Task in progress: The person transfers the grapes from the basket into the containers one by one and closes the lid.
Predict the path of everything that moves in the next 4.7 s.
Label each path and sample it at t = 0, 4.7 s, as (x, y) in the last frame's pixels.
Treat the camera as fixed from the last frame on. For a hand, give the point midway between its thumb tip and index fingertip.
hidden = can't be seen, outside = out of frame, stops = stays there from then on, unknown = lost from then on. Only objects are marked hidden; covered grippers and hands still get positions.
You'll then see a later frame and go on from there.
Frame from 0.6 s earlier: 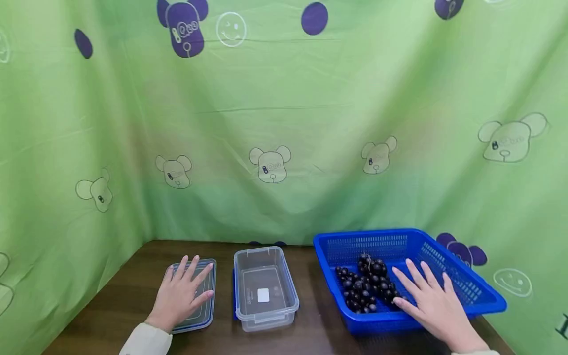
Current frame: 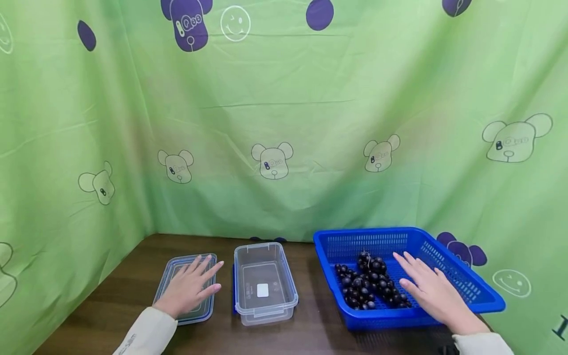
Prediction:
right hand: (409, 264) (384, 268)

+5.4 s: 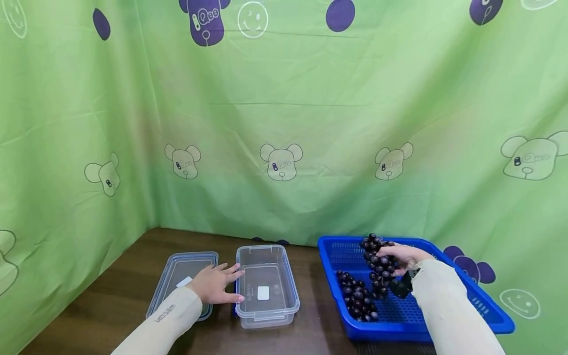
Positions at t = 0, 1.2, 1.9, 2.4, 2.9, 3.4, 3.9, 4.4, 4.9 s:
bunch of dark purple grapes: (380, 265) (327, 252) (285, 250) (265, 267) (257, 277) (257, 283) stops
right hand: (391, 257) (340, 238) (301, 237) (281, 251) (275, 265) (274, 270) (270, 274) (279, 264) (311, 250)

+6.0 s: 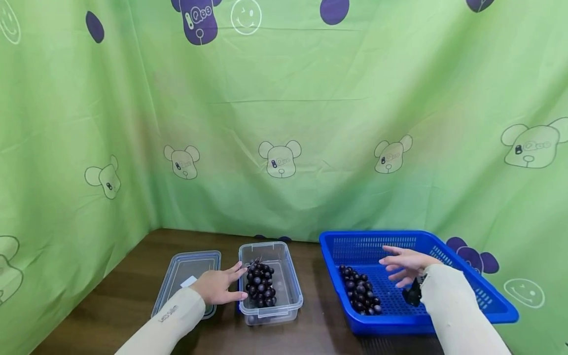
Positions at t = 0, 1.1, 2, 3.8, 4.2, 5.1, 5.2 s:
bunch of dark purple grapes: (359, 290) (359, 290) (359, 291) (366, 273) (361, 267) (340, 261) (336, 261)

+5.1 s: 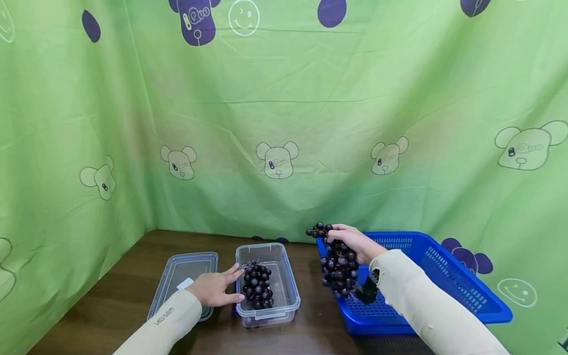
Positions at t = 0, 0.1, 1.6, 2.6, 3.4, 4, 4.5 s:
bunch of dark purple grapes: (338, 262) (334, 263) (274, 276) (272, 281) (270, 284) (270, 284) (272, 291)
left hand: (259, 283) (259, 283) (259, 283) (260, 283) (259, 283) (258, 281) (215, 265)
right hand: (342, 236) (338, 235) (288, 248) (289, 258) (286, 263) (287, 260) (275, 255)

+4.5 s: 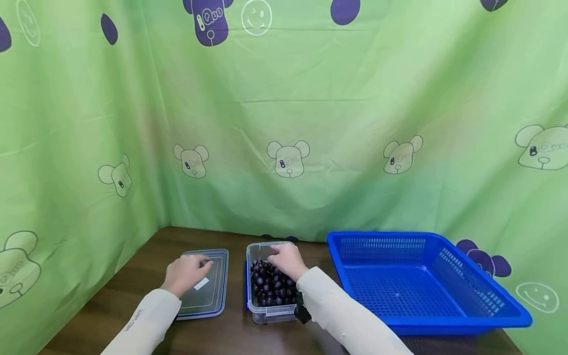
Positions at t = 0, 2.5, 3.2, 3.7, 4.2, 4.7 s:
clear plastic lid with blue seal: (200, 283) (192, 276) (217, 249) (241, 245) (257, 239) (267, 225)
left hand: (227, 262) (180, 292) (206, 264) (227, 256) (242, 240) (251, 231)

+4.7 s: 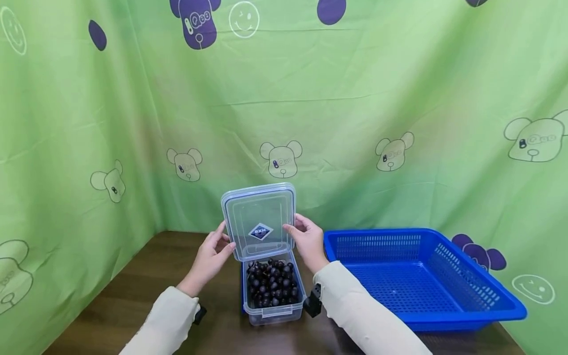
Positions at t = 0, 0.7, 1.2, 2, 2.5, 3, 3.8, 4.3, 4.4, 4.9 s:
clear plastic lid with blue seal: (260, 225) (265, 237) (268, 244) (270, 259) (270, 264) (271, 266) (271, 268) (270, 269) stops
left hand: (245, 232) (252, 232) (258, 243) (261, 258) (261, 263) (263, 269) (263, 271) stops
right hand: (302, 221) (306, 228) (306, 234) (305, 252) (308, 264) (310, 265) (308, 266) (308, 269) stops

